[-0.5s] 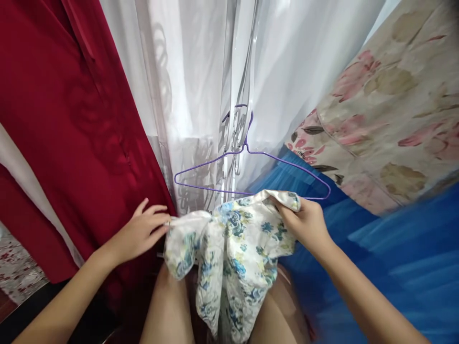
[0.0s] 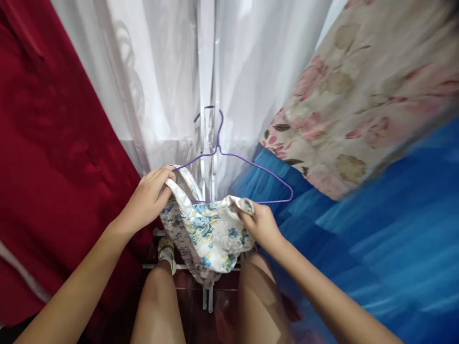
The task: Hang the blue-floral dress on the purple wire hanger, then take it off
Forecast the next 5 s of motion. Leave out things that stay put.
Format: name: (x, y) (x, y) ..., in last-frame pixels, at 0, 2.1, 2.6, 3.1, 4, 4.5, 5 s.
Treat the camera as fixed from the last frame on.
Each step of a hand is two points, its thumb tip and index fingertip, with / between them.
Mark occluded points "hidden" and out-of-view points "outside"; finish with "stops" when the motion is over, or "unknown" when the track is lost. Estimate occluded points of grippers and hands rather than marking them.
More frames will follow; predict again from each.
white dress with blue floral print: (208, 234) hidden hidden (179, 239) (192, 231) (206, 222) (195, 222)
purple wire hanger: (218, 156) hidden hidden (196, 156) stops

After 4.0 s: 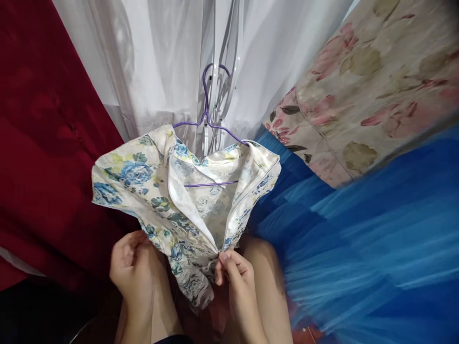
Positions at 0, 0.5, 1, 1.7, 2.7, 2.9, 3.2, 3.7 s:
white dress with blue floral print: (188, 210) (203, 202) (193, 202) (206, 200) (216, 220) (217, 239) (228, 279) (259, 245)
left hand: (155, 239)/(144, 234) (198, 264)/(203, 264) (211, 280)/(223, 278) (209, 176)/(218, 167) unknown
right hand: (221, 250)/(217, 273) (201, 267)/(199, 287) (225, 185)/(217, 201) (218, 176)/(214, 199) (220, 231)/(220, 250) (212, 253)/(212, 270) (223, 286)/(209, 282) (291, 188)/(292, 190)

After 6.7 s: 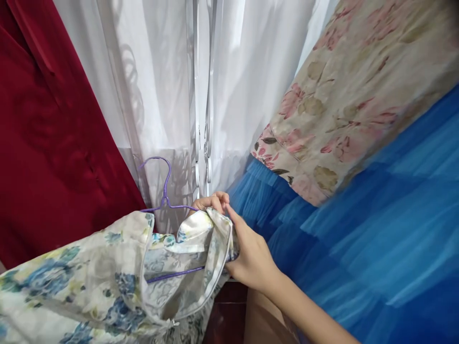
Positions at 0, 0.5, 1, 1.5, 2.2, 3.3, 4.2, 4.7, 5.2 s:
white dress with blue floral print: (136, 282) (199, 235) (201, 236) (198, 236) (211, 234) (210, 237) (228, 229) (243, 301) (230, 304)
purple wire hanger: (166, 204) (235, 148) (211, 161) stops
right hand: (228, 255)/(221, 211) (275, 213)/(279, 191) (274, 216)/(269, 192) (216, 269)/(212, 265) (211, 282)/(213, 300) (218, 198)/(226, 208) (250, 222)/(253, 229) (240, 293)/(237, 280) (253, 281)/(229, 280)

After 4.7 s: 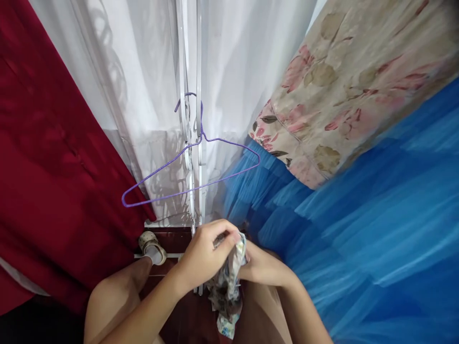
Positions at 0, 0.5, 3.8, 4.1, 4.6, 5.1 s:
white dress with blue floral print: (229, 282) (215, 286) hidden hidden (159, 229) (166, 223)
purple wire hanger: (201, 144) (201, 144) hidden hidden hidden (176, 141)
left hand: (237, 233)/(239, 241) (189, 280)/(193, 290) unknown
right hand: (228, 273)/(226, 261) (238, 266)/(215, 264) unknown

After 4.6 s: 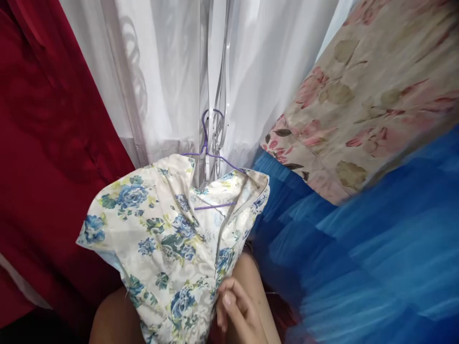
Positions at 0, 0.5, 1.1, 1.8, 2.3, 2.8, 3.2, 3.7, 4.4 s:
white dress with blue floral print: (176, 244) (184, 237) (199, 224) (208, 237) (197, 223) (218, 236) (248, 311) (278, 273) (207, 248)
right hand: (224, 288)/(215, 290) (221, 281)/(216, 303) (209, 269)/(203, 291) (208, 199)/(196, 211) (204, 212)/(202, 226) (226, 253)/(224, 269) (245, 287)/(233, 281) (287, 198)/(292, 208) (231, 187)/(226, 190)

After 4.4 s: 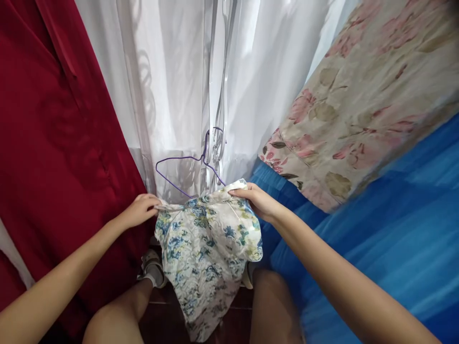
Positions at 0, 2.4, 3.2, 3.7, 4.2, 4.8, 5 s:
white dress with blue floral print: (207, 250) (169, 263) (190, 246) (198, 240) (195, 242) (197, 237) (209, 228)
purple wire hanger: (202, 162) (229, 189) (224, 165) stops
left hand: (158, 210)/(162, 209) (233, 206)/(230, 199) unknown
right hand: (228, 193)/(224, 196) (254, 250)/(259, 209) (261, 259)/(259, 247) (218, 269)/(219, 290) (212, 272)/(211, 284) (216, 280)/(216, 299) (218, 279)/(218, 295)

